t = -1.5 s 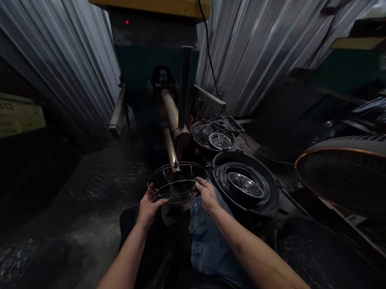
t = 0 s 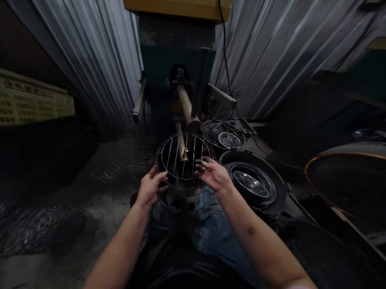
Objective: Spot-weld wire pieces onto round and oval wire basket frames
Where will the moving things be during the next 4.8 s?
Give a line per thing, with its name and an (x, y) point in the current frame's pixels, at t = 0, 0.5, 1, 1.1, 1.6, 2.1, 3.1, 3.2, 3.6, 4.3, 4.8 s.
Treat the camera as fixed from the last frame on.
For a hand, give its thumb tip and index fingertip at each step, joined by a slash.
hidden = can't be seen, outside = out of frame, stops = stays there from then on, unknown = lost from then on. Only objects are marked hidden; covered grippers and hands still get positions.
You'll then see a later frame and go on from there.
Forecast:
round wire basket frame: (185, 161) (179, 157) (181, 151) (180, 151) (181, 150) (179, 153) (175, 151) (176, 149) (179, 149) (177, 143) (178, 139)
steel bowl of short wire pieces: (250, 183) (250, 183) (254, 181) (258, 181) (233, 192) (187, 225) stops
short wire piece: hidden hidden hidden hidden hidden hidden hidden hidden (204, 169) (186, 161) (187, 155)
left hand: (167, 171)/(158, 164) (167, 163)/(161, 160) (167, 156)/(162, 158) (167, 156)/(162, 158) (166, 157)/(159, 159) (165, 158)/(158, 161) (163, 157)/(154, 157) (162, 157)/(154, 157) (166, 153)/(158, 151) (170, 150)/(161, 152) (172, 145)/(162, 147)
right hand: (202, 164)/(206, 159) (239, 162)/(235, 154) (255, 195)/(250, 191) (261, 198)/(255, 192) (247, 219)/(235, 215) (214, 252)/(197, 248) (196, 213)/(188, 215) (204, 200)/(196, 201) (205, 168)/(204, 168) (186, 163)/(184, 164) (187, 157)/(186, 158)

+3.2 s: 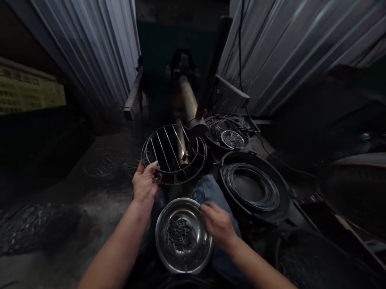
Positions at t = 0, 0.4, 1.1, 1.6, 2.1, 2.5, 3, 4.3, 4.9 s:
round wire basket frame: (174, 153) (179, 153) (177, 147) (178, 142) (179, 142) (178, 143) (182, 145) (177, 145) (180, 144)
short wire piece: hidden (206, 178) (186, 167) (187, 161) (186, 159) (186, 158) hidden hidden hidden
left hand: (159, 162)/(149, 161) (163, 158)/(153, 155) (168, 155)/(157, 156) (170, 149)/(158, 150) (170, 148)/(158, 150) (171, 147)/(159, 149) (163, 142)/(153, 141) (165, 151)/(154, 151) (170, 150)/(159, 150)
right hand: (204, 212)/(196, 211) (208, 178)/(206, 176) (186, 170)/(184, 170) (187, 163)/(186, 163) (187, 163)/(187, 164) (187, 161)/(186, 161) (179, 210)/(175, 210) (191, 168)/(188, 169) (185, 166)/(183, 165)

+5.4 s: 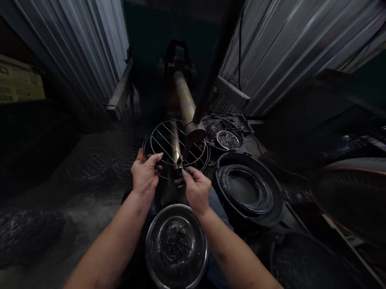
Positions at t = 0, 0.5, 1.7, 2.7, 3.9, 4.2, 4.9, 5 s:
round wire basket frame: (176, 149) (175, 146) (176, 147) hidden (174, 155) (173, 156) (173, 149) (173, 149)
short wire piece: hidden hidden hidden hidden hidden (185, 196) (180, 169) (180, 168)
right hand: (182, 170)/(181, 169) (183, 167)/(181, 167) (184, 174)/(181, 169) (190, 185)/(187, 176) (179, 241)/(175, 238) (184, 200)/(183, 199) (181, 172)/(179, 171) (181, 172)/(179, 171)

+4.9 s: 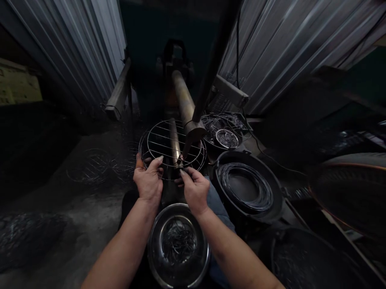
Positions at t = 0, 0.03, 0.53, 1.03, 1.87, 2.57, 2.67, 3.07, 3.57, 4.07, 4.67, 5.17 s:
short wire piece: hidden hidden hidden hidden hidden (191, 182) (185, 172) (182, 170) (183, 167) stops
left hand: (163, 157)/(149, 156) (163, 157)/(149, 156) (163, 152)/(150, 154) (164, 150)/(151, 152) (157, 143)/(146, 141) (160, 156)/(149, 157) (161, 157)/(149, 157) (160, 157)/(147, 156) (161, 155)/(148, 153) (160, 155)/(146, 153) (159, 154)/(146, 151) (160, 150)/(148, 151)
right hand: (181, 171)/(179, 170) (181, 171)/(179, 170) (182, 168)/(181, 169) (183, 164)/(182, 165) (168, 258)/(168, 257) (193, 186)/(190, 184) (188, 176)/(185, 174) (183, 174)/(180, 172) (183, 169)/(182, 171) (183, 170)/(181, 170) (183, 169)/(181, 170) (183, 167)/(181, 168)

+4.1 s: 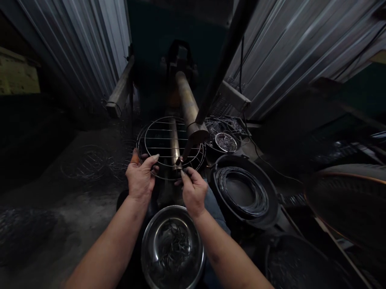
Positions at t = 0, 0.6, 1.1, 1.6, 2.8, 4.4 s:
round wire basket frame: (171, 146) (171, 147) (172, 149) (174, 148) (172, 149) (162, 157)
left hand: (159, 156)/(146, 153) (159, 154)/(145, 151) (160, 151)/(147, 151) (160, 150)/(147, 150) (154, 152)/(140, 150) (141, 156)/(131, 156)
right hand: (182, 172)/(180, 172) (182, 171)/(180, 172) (183, 169)/(180, 169) (185, 175)/(179, 170) (186, 175)/(180, 171) (169, 258)/(162, 260)

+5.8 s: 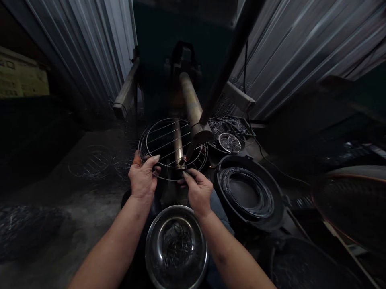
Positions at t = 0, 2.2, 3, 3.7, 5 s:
short wire piece: hidden (214, 230) (184, 168) (184, 167) hidden
left hand: (160, 156)/(148, 155) (159, 147)/(149, 146) (163, 155)/(152, 155) (165, 154)/(152, 153) (157, 145)/(145, 141)
right hand: (184, 172)/(183, 172) (219, 233)/(214, 229) (185, 170)/(182, 168) (184, 170)/(182, 172) (172, 248)/(167, 243)

